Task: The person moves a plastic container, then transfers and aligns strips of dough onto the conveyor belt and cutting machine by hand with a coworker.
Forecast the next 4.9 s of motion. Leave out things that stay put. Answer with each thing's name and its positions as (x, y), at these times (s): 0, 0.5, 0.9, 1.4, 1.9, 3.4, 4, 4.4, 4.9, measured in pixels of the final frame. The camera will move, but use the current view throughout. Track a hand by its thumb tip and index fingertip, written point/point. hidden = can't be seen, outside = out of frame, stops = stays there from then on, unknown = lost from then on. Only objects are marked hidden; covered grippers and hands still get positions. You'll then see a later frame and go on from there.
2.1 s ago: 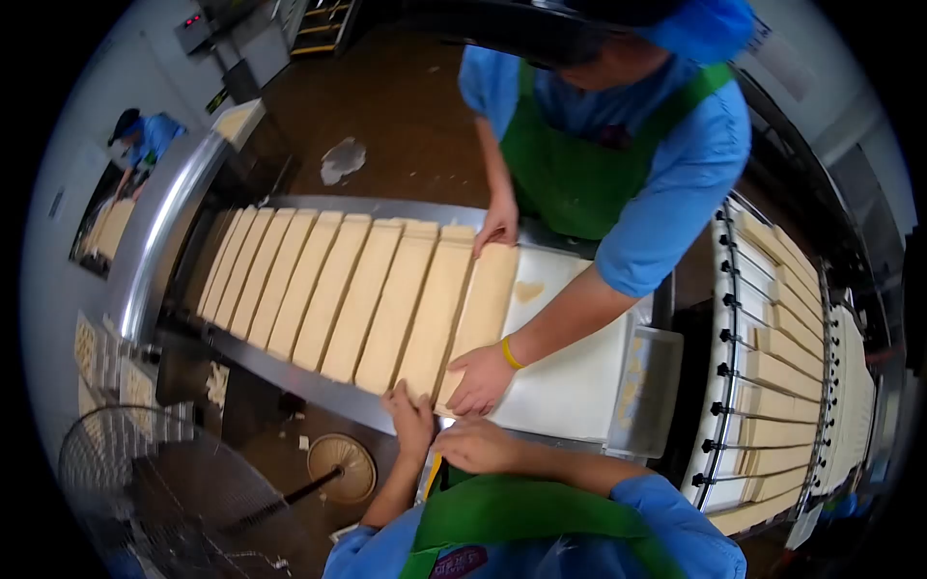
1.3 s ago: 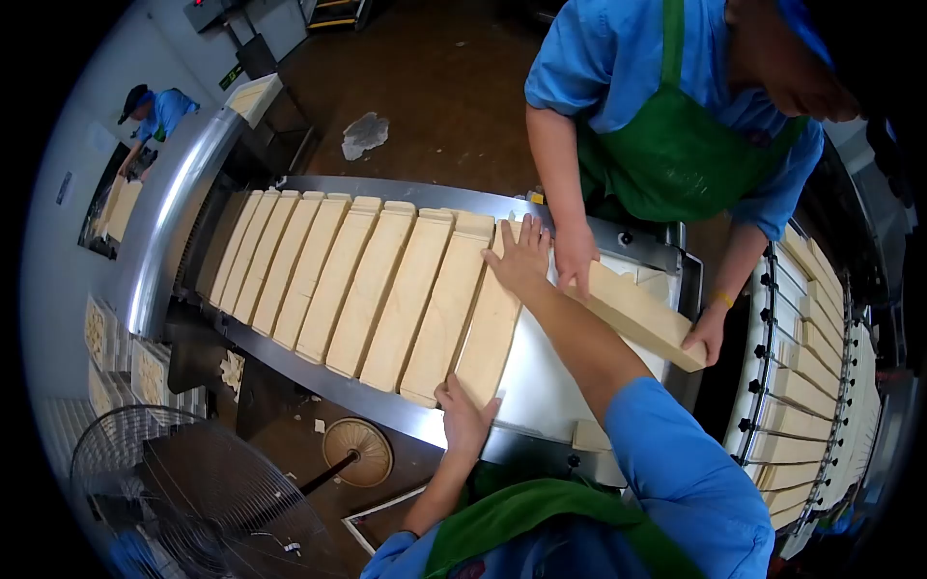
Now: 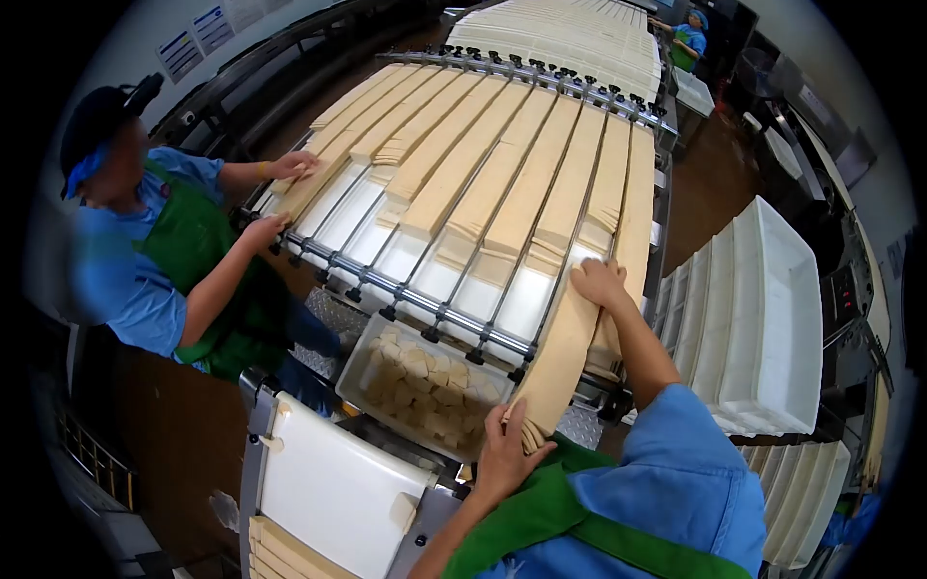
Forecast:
stack of dough strips: (558, 355) (573, 309) (577, 300) (590, 272) (585, 258) (588, 271) stops
stack of dough strips: (290, 559) (290, 559) (290, 559) (290, 559) (290, 559) (323, 530) (405, 406) (507, 341) (521, 308)
left hand: (543, 443)/(513, 399) (571, 389)/(548, 348) (570, 374)/(552, 334) (506, 384)/(485, 348) (415, 466)/(389, 459) (367, 571)/outside (397, 487)/(355, 472) (493, 430)/(456, 392) (517, 382)/(485, 348)
right hand: (574, 274)/(588, 269) (587, 237)/(595, 232) (592, 235)/(600, 221) (554, 360)/(549, 355) (517, 355)/(504, 354) (278, 523)/(263, 491) (405, 353)/(435, 317) (534, 261)/(545, 257) (545, 246)/(553, 230)

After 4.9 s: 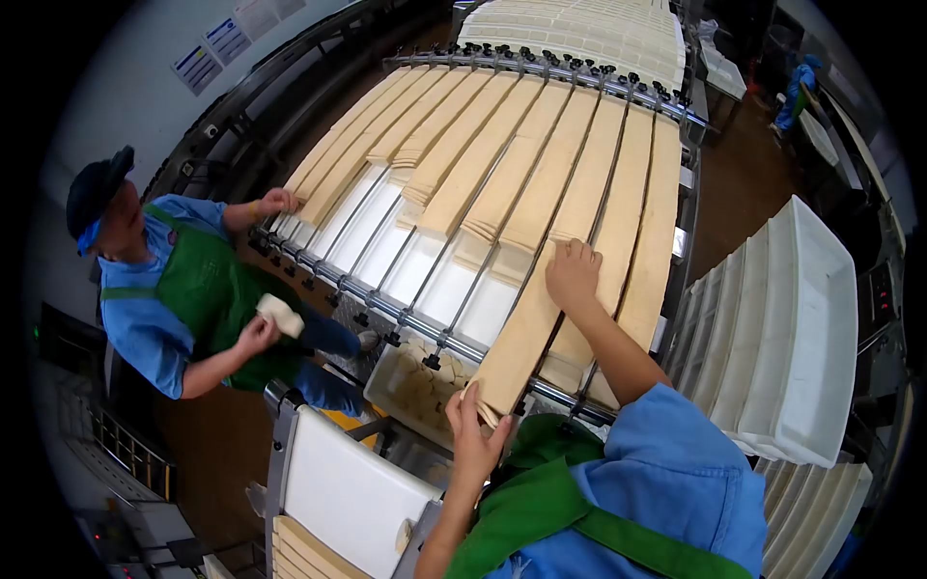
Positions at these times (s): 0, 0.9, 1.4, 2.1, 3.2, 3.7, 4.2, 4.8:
stack of dough strips: (524, 333) (530, 317) (516, 331) (529, 315) (519, 317) (535, 286) (532, 299) (519, 315)
left hand: (507, 417)/(475, 383) (466, 533)/(462, 510) outside (378, 533)/(394, 536) (344, 467)/(373, 431) outside outside (391, 509)/(386, 515)
right hand: (551, 266)/(560, 248) (510, 389)/(502, 383) (504, 380)/(494, 370) (517, 373)/(504, 370) (513, 371)/(503, 369) (517, 356)/(506, 352) (516, 357)/(507, 352) (502, 365)/(485, 364)

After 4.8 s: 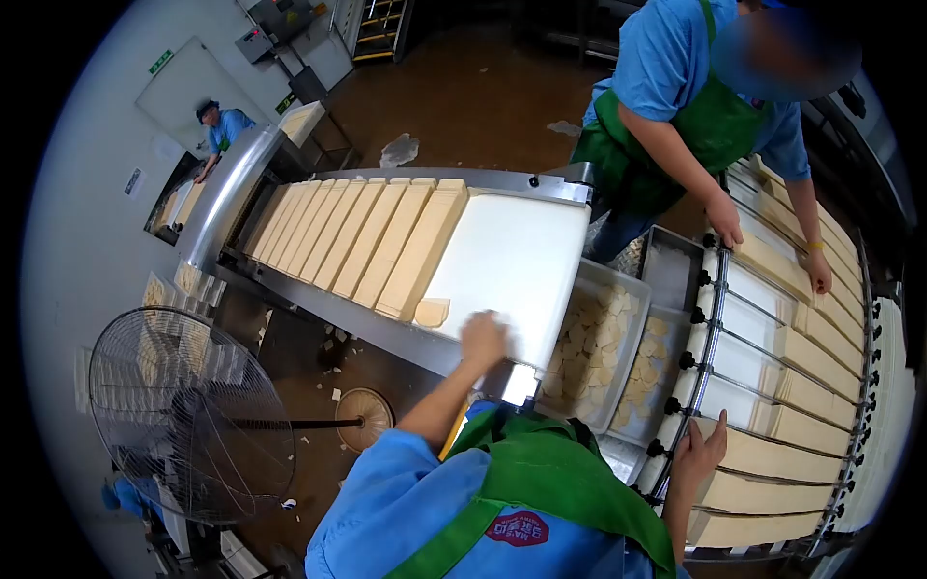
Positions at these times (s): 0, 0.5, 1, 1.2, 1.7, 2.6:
stack of dough strips: (756, 455) (762, 451) (734, 438) (734, 438) (734, 438) hidden
stack of dough strips: (422, 250) (422, 250) (424, 245) (423, 238) (439, 245) (704, 382)
small dough scrap: (430, 311) (529, 301) hidden hidden hidden hidden
left hand: (505, 327)/(493, 320) (525, 339)/(521, 317) (412, 319)/(382, 303) (419, 312)/(392, 293) (431, 312)/(402, 289) (638, 384)/(669, 333)
right hand: (694, 435)/(696, 420) (697, 432)/(701, 425) (529, 292)/(542, 270) (470, 235)/(490, 213) (452, 202)/(479, 187) (756, 396)/(751, 411)

